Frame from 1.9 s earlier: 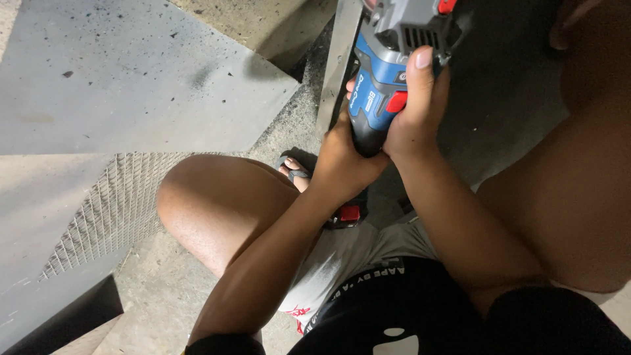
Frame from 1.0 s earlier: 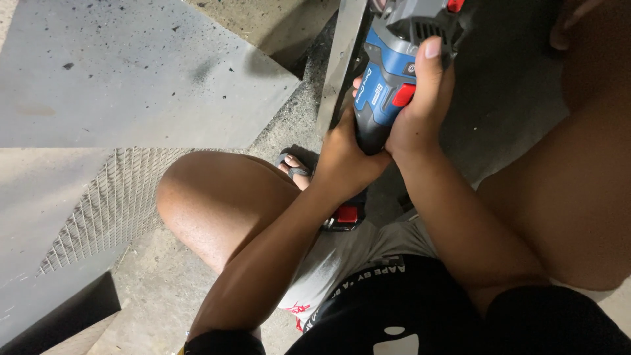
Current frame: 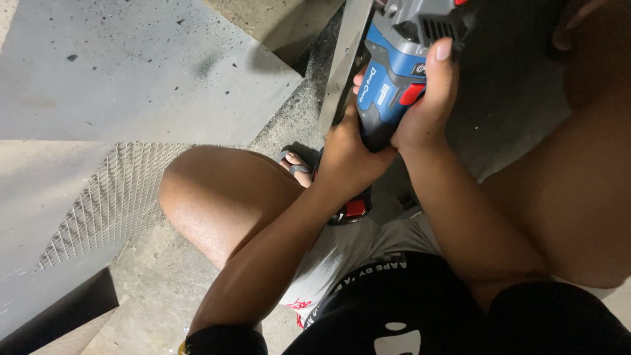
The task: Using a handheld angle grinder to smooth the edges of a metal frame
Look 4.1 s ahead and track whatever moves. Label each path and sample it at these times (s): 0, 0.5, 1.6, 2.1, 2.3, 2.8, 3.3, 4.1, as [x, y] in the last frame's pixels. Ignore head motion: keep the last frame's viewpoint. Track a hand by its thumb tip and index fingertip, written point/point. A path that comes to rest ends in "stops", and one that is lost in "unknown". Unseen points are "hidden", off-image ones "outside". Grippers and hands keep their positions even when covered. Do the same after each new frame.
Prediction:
right hand: [446, 49]/[399, 33] [451, 51]/[398, 39] [448, 46]/[395, 34] [444, 47]/[391, 27] [444, 48]/[389, 37] [439, 42]/[403, 21] [438, 47]/[377, 28] [433, 44]/[388, 22]

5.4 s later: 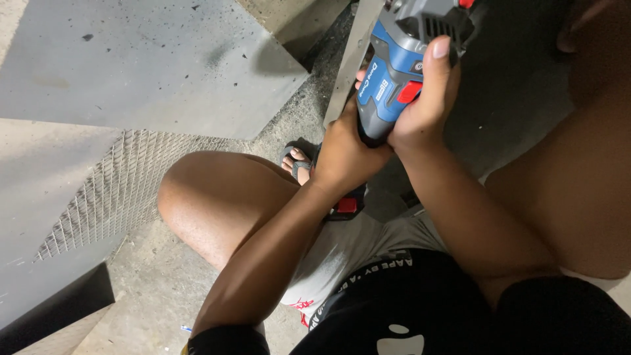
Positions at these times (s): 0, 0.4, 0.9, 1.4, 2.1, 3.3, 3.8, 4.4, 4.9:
left hand: [387, 145]/[362, 91] [385, 145]/[364, 98] [380, 146]/[363, 99] [385, 150]/[367, 99] [386, 148]/[363, 102] [395, 147]/[373, 104] [401, 147]/[383, 103] [400, 146]/[377, 100] [399, 145]/[374, 97]
right hand: [447, 51]/[397, 32] [436, 53]/[391, 34] [421, 58]/[396, 27] [430, 45]/[420, 12] [423, 51]/[414, 16] [451, 47]/[398, 33] [455, 44]/[414, 34] [439, 46]/[419, 18] [439, 48]/[409, 17]

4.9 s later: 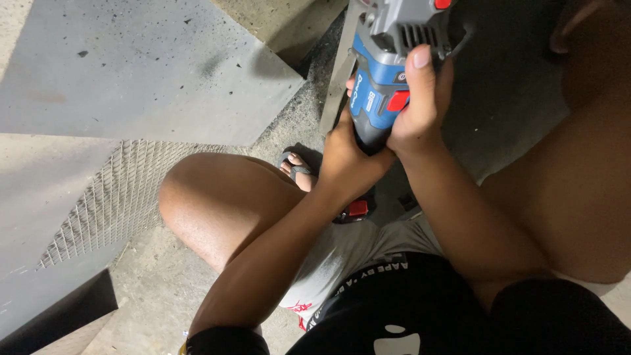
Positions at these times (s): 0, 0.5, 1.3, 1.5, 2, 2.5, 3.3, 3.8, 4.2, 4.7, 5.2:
right hand: [421, 59]/[392, 30] [422, 54]/[401, 30] [420, 54]/[399, 26] [426, 49]/[407, 26] [422, 53]/[409, 23] [426, 54]/[401, 25] [438, 50]/[395, 33] [441, 52]/[385, 39] [426, 55]/[393, 33] [427, 55]/[403, 31] [427, 57]/[390, 44]

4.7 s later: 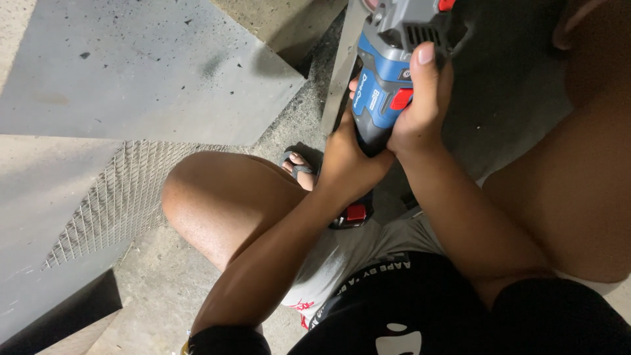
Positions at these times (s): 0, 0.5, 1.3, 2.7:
left hand: [390, 153]/[357, 100] [387, 154]/[359, 103] [386, 151]/[366, 109] [396, 143]/[368, 104]
right hand: [427, 52]/[402, 29] [426, 55]/[389, 42] [417, 57]/[399, 29] [436, 49]/[391, 33]

